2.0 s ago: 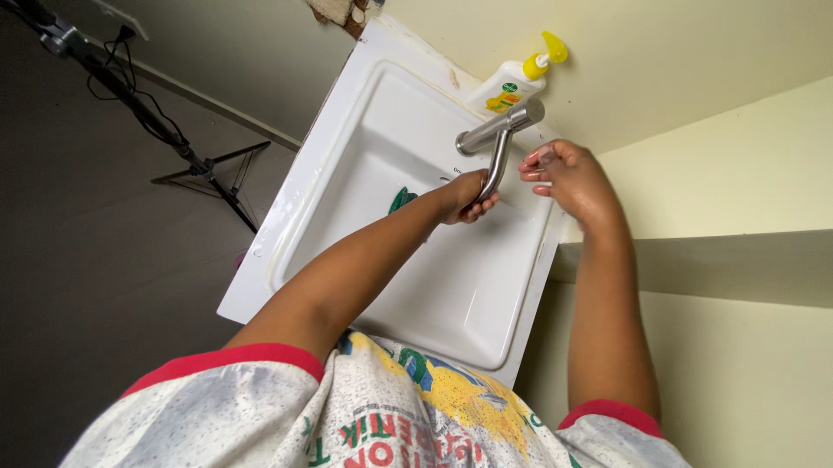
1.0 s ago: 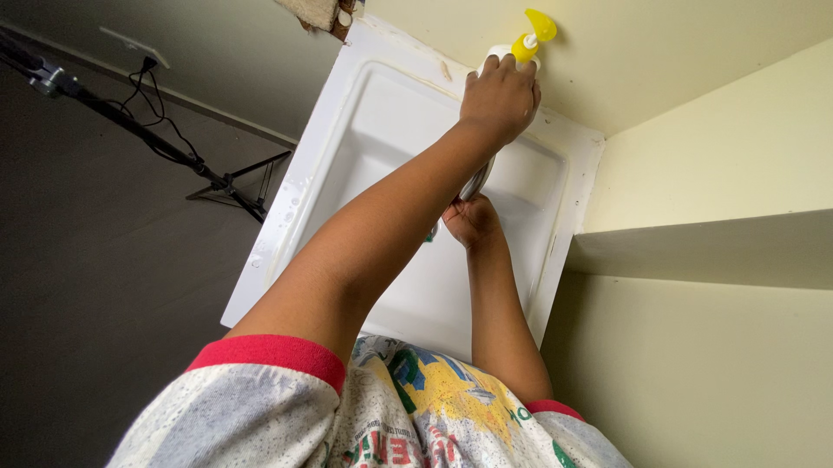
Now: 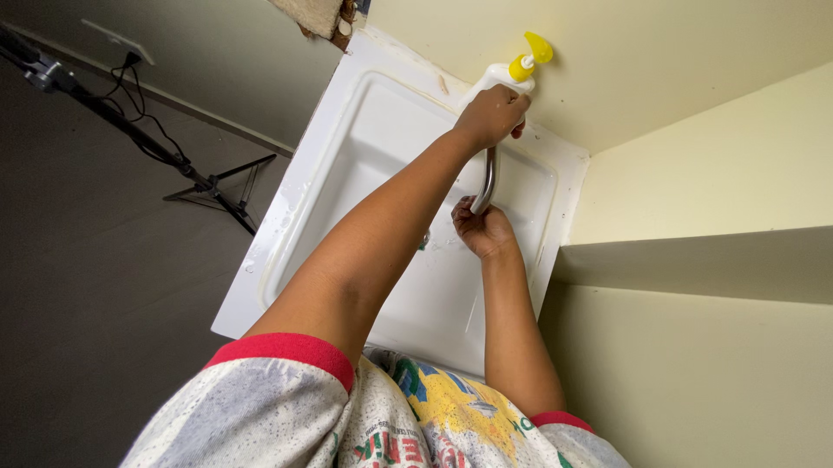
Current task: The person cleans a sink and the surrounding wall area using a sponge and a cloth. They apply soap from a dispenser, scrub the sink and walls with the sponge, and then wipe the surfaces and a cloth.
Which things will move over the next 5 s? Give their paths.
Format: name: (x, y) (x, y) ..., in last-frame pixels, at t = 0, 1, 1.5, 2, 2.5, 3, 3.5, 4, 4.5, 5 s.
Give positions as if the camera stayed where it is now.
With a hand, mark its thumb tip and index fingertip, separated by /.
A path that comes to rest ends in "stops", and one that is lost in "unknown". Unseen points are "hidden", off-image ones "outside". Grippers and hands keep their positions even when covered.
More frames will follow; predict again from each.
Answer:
left hand: (527, 99)/(514, 132) (532, 100)/(517, 130) (533, 98)/(518, 122) (532, 98)/(518, 123) (527, 97)/(509, 134) (530, 93)/(516, 133) (528, 109)/(519, 132) (518, 108)/(515, 113) (518, 110)/(515, 116) (528, 108)/(520, 120)
right hand: (472, 201)/(475, 200) (519, 163)/(507, 169) (463, 195)/(467, 201) (461, 195)/(467, 200) (515, 166)/(512, 168) (540, 106)/(526, 118) (459, 168)/(457, 176) (459, 194)/(448, 185) (451, 193)/(438, 188) (452, 188)/(451, 194)

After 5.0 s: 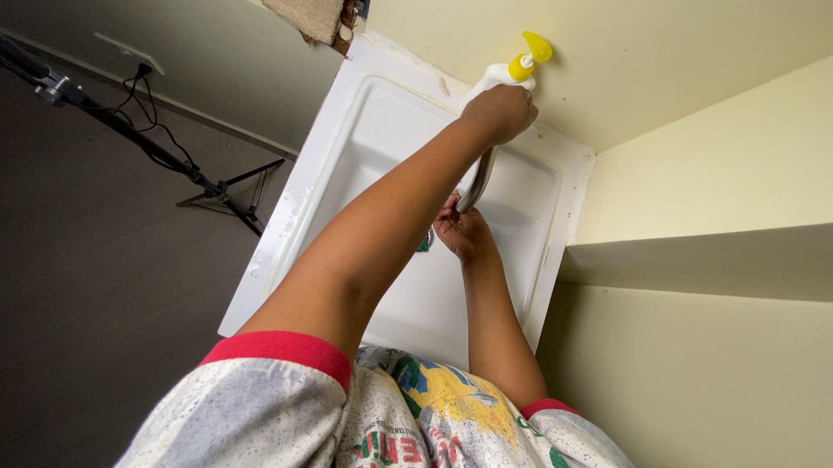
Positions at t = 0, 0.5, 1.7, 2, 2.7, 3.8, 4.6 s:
left hand: (531, 106)/(523, 118) (520, 103)/(517, 123) (480, 207)/(464, 214) (473, 210)/(463, 199) (518, 144)/(515, 115) (323, 179)/(317, 161) (314, 144)/(308, 129)
right hand: (456, 188)/(454, 194) (584, 94)/(556, 120) (457, 198)/(440, 204) (457, 199)/(443, 199) (459, 196)/(450, 186) (412, 88)/(402, 105) (331, 153)/(348, 113)

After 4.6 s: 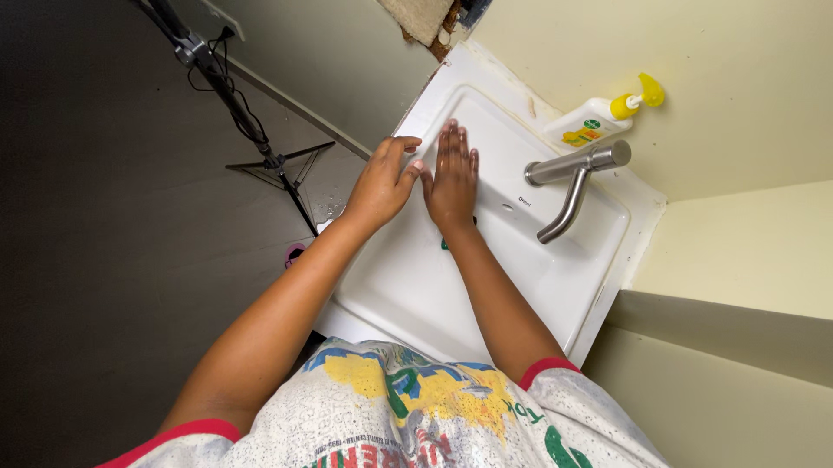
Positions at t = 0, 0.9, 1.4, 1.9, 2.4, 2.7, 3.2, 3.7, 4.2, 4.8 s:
green scouring pad: (448, 242) (448, 242) (448, 242) (448, 242) (448, 242) (468, 257) (503, 283) (526, 275) (512, 270) (515, 276)
left hand: (420, 165)/(415, 145) (454, 201)/(453, 179) (490, 223)/(490, 195) (480, 230)/(480, 200) (626, 253)/(653, 184) (530, 228)/(543, 184) (611, 257)/(660, 178) (575, 244)/(648, 172) (574, 244)/(646, 176) (570, 235)/(644, 171)
right hand: (426, 165)/(453, 128) (513, 240)/(543, 212) (550, 239)/(605, 228) (526, 270)/(581, 256) (565, 238)/(541, 222) (463, 235)/(482, 221) (526, 250)/(510, 239) (572, 262)/(535, 238) (526, 241)/(515, 229) (521, 242)/(524, 244)

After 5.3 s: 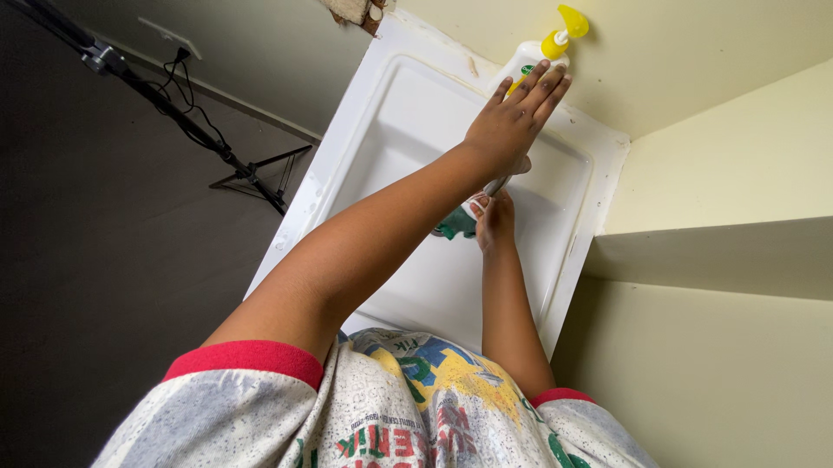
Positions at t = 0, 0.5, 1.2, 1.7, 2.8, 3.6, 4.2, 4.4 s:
left hand: (514, 159)/(566, 77) (515, 164)/(572, 80) (517, 174)/(570, 90) (518, 174)/(570, 92) (517, 173)/(554, 104) (515, 172)/(559, 98) (518, 175)/(568, 96) (515, 176)/(565, 101)
right hand: (492, 188)/(482, 187) (479, 192)/(476, 186) (485, 185)/(477, 183) (481, 186)/(480, 191) (450, 256)/(459, 262) (479, 178)/(470, 176) (533, 169)/(528, 176) (565, 140)/(550, 159)

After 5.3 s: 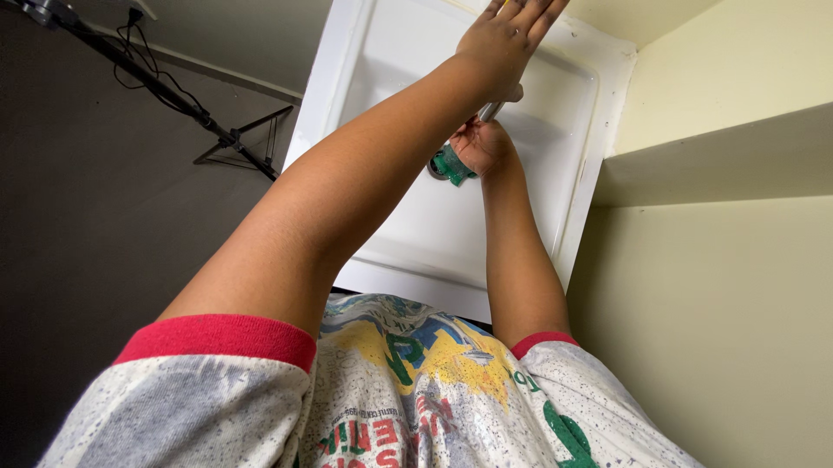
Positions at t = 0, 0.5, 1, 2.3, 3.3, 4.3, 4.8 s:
green scouring pad: (452, 165) (452, 165) (452, 165) (452, 165) (463, 117) (435, 111) (376, 111)
left hand: (508, 91)/outside (512, 88)/(548, 4) unknown
right hand: (470, 106)/(469, 107) (479, 142)/(483, 155) (479, 133)/(468, 145) (484, 98)/(471, 93) (497, 94)/(477, 121) (440, 98)/(447, 116) (412, 111)/(403, 100)

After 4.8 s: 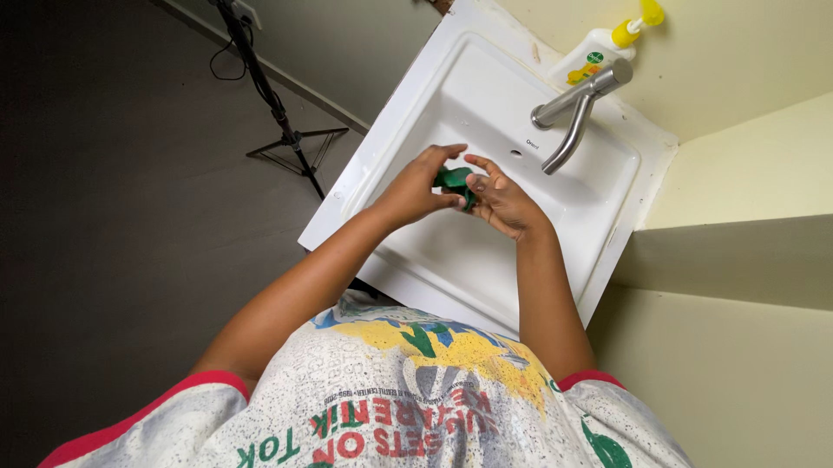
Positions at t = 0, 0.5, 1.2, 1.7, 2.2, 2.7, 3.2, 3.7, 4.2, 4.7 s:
green scouring pad: (456, 183) (447, 187) (450, 193) (447, 183) (481, 65) outside (364, 56) (369, 76) (362, 114) (378, 89)
left hand: (462, 200)/(460, 153) (448, 176)/(438, 177) (446, 175)/(435, 178) (437, 159)/(437, 163) (357, 94)/(362, 92) (302, 50)/(337, 50) (311, 58)/(348, 57) (308, 77)/(346, 75) (313, 97)/(349, 98) (318, 105)/(352, 109)
right hand: (471, 173)/(464, 161) (596, 104)/(596, 54) (585, 107)/(592, 58) (455, 184)/(460, 165) (484, 71)/(494, 61) (387, 34)/(396, 5) (382, 73)/(377, 58) (374, 105)/(370, 80) (371, 142)/(362, 126) (391, 97)/(386, 96)

